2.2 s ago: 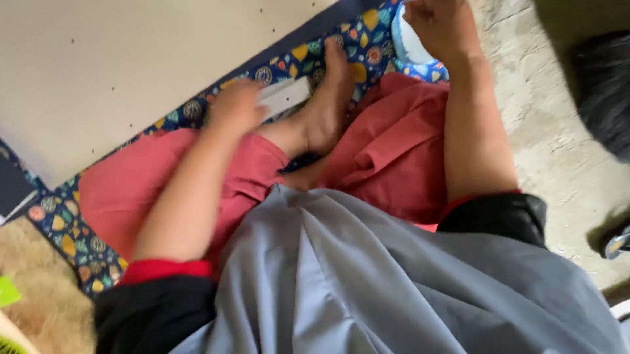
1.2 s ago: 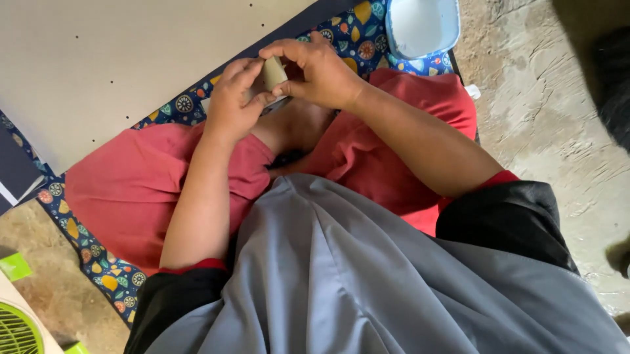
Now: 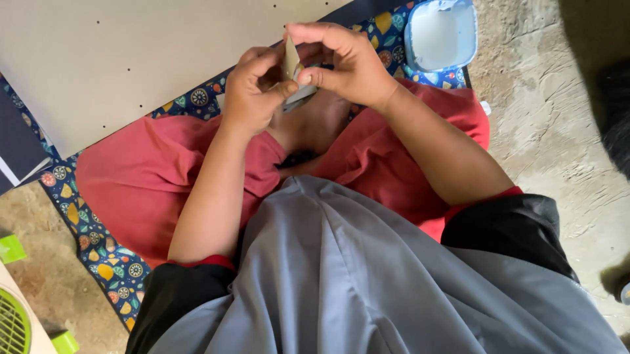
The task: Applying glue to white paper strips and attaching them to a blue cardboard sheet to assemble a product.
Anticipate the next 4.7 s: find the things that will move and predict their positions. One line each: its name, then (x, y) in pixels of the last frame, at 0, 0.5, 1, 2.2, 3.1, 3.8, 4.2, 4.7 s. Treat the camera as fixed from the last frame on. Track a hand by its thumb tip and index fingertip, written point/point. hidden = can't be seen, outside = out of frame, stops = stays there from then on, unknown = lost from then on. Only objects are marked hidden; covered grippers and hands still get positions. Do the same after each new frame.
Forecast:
white paper strip with two holes: hidden hidden hidden hidden (223, 59) (288, 45) (319, 75) (329, 69)
white paper strip with two holes: (290, 65) (298, 83) (291, 70) (276, 76) (296, 64) (318, 49) (367, 40) (370, 41)
left hand: (299, 83)/(287, 50) (300, 83)/(298, 54) (274, 64)/(255, 39) (295, 80)/(282, 50) (236, 51)/(221, 50) (307, 16)/(287, 14) (316, 33)/(298, 31) (316, 45)/(307, 40)
right hand: (299, 80)/(291, 31) (301, 72)/(293, 36) (316, 43)/(318, 39) (310, 51)/(306, 24) (328, 39)/(332, 32) (326, 57)/(328, 54) (382, 54)/(381, 49) (414, 62)/(413, 51)

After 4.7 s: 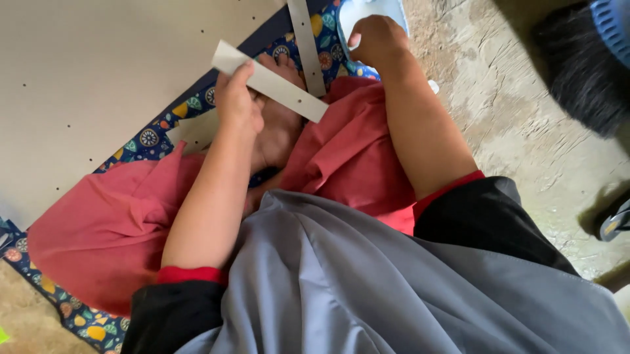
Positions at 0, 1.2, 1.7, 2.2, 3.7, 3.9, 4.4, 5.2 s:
white paper strip with two holes: (271, 83) (256, 98) (254, 85) (256, 87) (236, 44) stops
thin glue applicator stick: hidden hidden hidden hidden (255, 70) (257, 56) (239, 98) (280, 60)
left hand: (250, 63)/(242, 58) (221, 94)/(218, 89) (222, 95)/(216, 92) (231, 100)/(227, 86) (205, 94)/(194, 91) stops
right hand: (354, 57)/(351, 46) (364, 4)/(365, 4) (373, 4)/(379, 7) (362, 10)/(363, 21) (279, 108)/(279, 108) (277, 94)/(271, 98) (269, 111)/(258, 119) (323, 87)/(314, 88)

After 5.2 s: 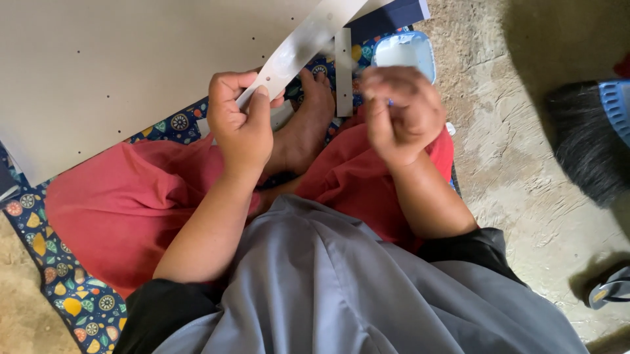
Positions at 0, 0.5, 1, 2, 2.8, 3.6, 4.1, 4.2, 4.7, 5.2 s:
white paper strip with two holes: (300, 45) (305, 49) (311, 46) (314, 53) (292, 42) (305, 46) (302, 48) (302, 49) (258, 54) (256, 56)
thin glue applicator stick: (346, 63) (355, 44) (305, 89) (320, 79) (336, 81) (303, 90) (306, 88) (340, 55) (390, 23) (409, 5)
left hand: (259, 88)/(255, 82) (268, 87)/(261, 81) (264, 85)/(263, 76) (272, 88)/(268, 81) (255, 82)/(248, 75) (262, 85)/(257, 77) (261, 85)/(253, 78) (262, 86)/(255, 79) (234, 78)/(233, 63) (360, 105)/(330, 89)
right hand: (380, 92)/(369, 92) (377, 68)/(378, 68) (330, 104)/(324, 103) (351, 105)/(346, 111) (373, 86)/(367, 87) (327, 115)/(322, 113) (330, 117)/(328, 115) (368, 83)/(360, 88) (430, 33)/(433, 30) (451, 15)/(451, 15)

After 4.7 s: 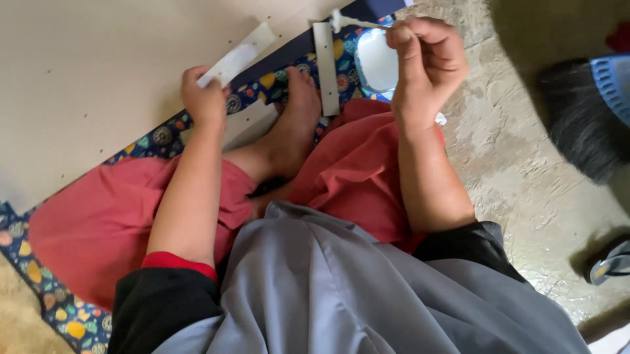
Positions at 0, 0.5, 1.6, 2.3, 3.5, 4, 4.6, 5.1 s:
white paper strip with two holes: (326, 69) (326, 69) (290, 65) (290, 63) (270, 63) (282, 70) (292, 63) (288, 72)
thin glue applicator stick: (361, 24) (380, 3) (322, 64) (317, 68) (290, 97) (315, 65) (284, 102) (327, 55)
left hand: (213, 85)/(211, 70) (345, 102)/(314, 87) (261, 113)/(261, 73) (262, 109)/(265, 70) (256, 109)/(255, 67) (257, 113)/(260, 72) (262, 112)/(263, 74) (258, 114)/(264, 77)
right hand: (404, 31)/(407, 28) (425, 10)/(426, 10) (353, 69)/(346, 72) (335, 88)/(333, 92) (309, 125)/(308, 122) (343, 83)/(336, 87) (311, 126)/(310, 122) (358, 61)/(355, 67)

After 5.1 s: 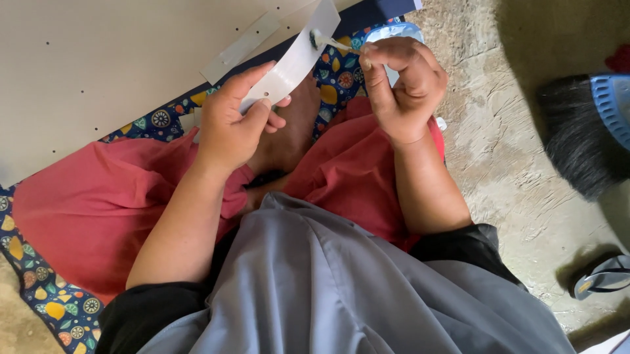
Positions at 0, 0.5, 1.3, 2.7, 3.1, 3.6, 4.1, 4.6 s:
white paper strip with two holes: (297, 61) (307, 73) (293, 54) (126, 159) (72, 238) (24, 300) outside outside
thin glue applicator stick: (340, 45) (339, 45) (299, 96) hidden hidden hidden hidden hidden
left hand: (263, 102)/(272, 65) (272, 110)/(284, 72) (264, 100)/(267, 59) (134, 170)/outside (91, 223)/outside (31, 295)/outside outside outside
right hand: (370, 53)/(367, 59) (370, 57)/(369, 63) (322, 113)/(317, 110) (364, 63)/(368, 54) (164, 221)/(162, 194) (78, 288)/(38, 265) (23, 216)/outside (30, 119)/outside

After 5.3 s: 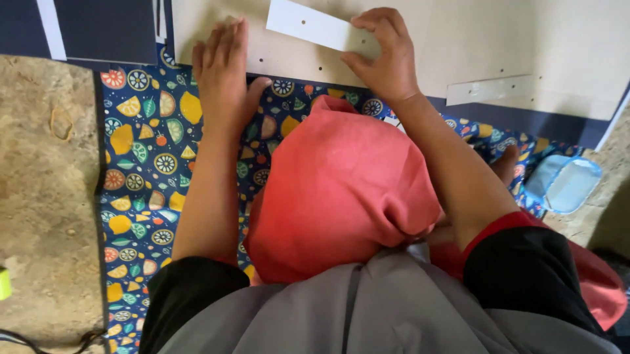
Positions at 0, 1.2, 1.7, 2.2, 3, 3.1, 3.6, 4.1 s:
white paper strip with two holes: (330, 30) (335, 36) hidden hidden (299, 67) (298, 63) stops
large cardboard sheet with punched holes: (418, 39) (432, 49) (388, 54) (406, 51) (414, 56) stops
left hand: (274, 73)/(240, 22) (266, 68)/(180, 34) (245, 64)/(162, 48) (247, 65)/(172, 42) (249, 53)/(177, 36) (251, 54)/(178, 36) (252, 63)/(179, 34) (245, 58)/(177, 38)

